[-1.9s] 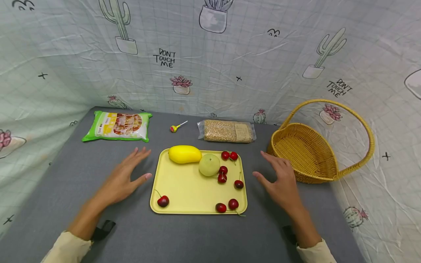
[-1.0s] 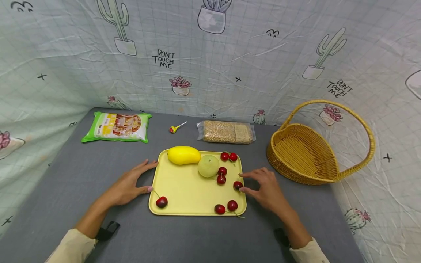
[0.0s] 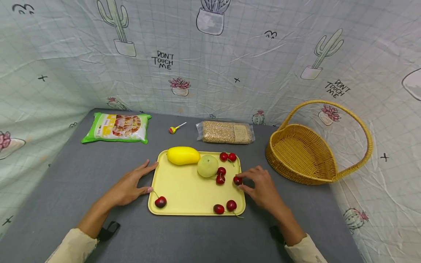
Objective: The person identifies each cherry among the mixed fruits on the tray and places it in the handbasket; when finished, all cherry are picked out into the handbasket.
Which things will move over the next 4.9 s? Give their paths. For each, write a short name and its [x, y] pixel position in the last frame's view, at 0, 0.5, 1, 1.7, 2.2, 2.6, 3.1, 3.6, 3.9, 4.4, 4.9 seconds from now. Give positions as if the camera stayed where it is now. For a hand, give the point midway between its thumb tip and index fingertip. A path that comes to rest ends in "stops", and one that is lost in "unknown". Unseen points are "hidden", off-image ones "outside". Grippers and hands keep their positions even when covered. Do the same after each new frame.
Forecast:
dark red cherry: [237, 180] [247, 169] [261, 159] [278, 148] [284, 145] [286, 143] [285, 143] [284, 147] stops
right hand: [236, 183] [247, 172] [261, 161] [280, 150] [284, 146] [286, 143] [285, 143] [284, 147] [283, 149] [284, 149] [287, 146]

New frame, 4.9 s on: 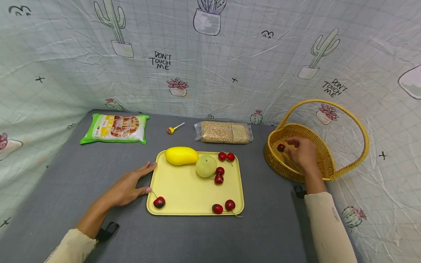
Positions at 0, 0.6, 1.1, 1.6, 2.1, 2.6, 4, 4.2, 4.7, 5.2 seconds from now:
right hand: [285, 145] [278, 144] [261, 149] [242, 158] [223, 170] [203, 187] [162, 207] [159, 208] [154, 207] [153, 208]

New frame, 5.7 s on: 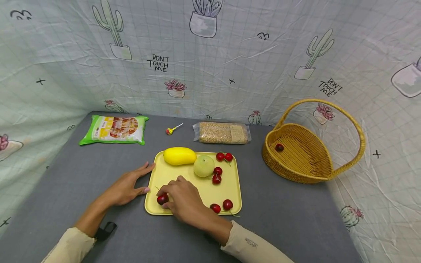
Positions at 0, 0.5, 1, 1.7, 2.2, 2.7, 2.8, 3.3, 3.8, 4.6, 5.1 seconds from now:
dark red cherry: [162, 199] [170, 191] [179, 183] [193, 171] [198, 166] [208, 160] [211, 159] [227, 153] [242, 149] [266, 144] [276, 145]
right hand: [158, 203] [166, 195] [175, 186] [190, 174] [195, 168] [204, 162] [207, 161] [223, 155] [240, 151] [264, 144] [275, 145]

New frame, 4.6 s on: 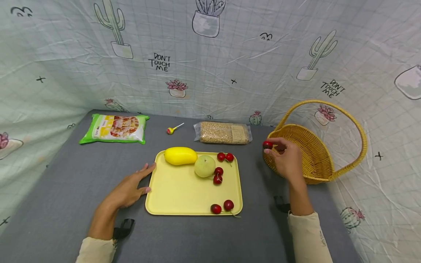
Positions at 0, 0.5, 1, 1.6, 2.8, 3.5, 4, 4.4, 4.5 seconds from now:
dark red cherry: [268, 145] [278, 146] [285, 147] [289, 149] [288, 153] stops
right hand: [265, 145] [276, 146] [284, 147] [288, 149] [287, 153] [289, 149] [283, 145] [273, 151] [271, 152]

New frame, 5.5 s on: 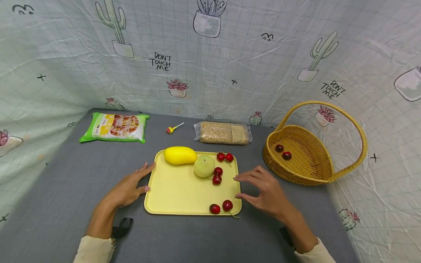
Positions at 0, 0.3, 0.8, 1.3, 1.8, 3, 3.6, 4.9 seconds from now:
red cherry: [214, 209] [214, 209] [214, 209] [215, 208] [214, 202] [226, 180] [236, 174] [266, 157]
right hand: [234, 190] [226, 200] [215, 212] [211, 212] [211, 207] [224, 183] [235, 176] [266, 157]

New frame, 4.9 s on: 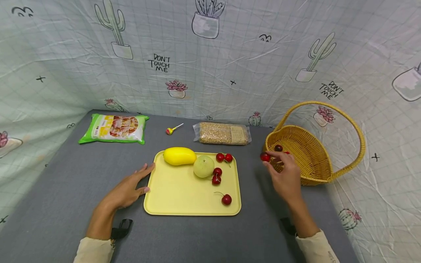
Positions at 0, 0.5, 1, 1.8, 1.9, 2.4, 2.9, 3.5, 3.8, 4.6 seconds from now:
red cherry: [265, 157] [277, 153] [286, 152] [294, 148] [295, 148] [295, 145] [291, 144] [290, 146] stops
right hand: [265, 157] [276, 153] [286, 151] [293, 147] [294, 147] [295, 143] [291, 143] stops

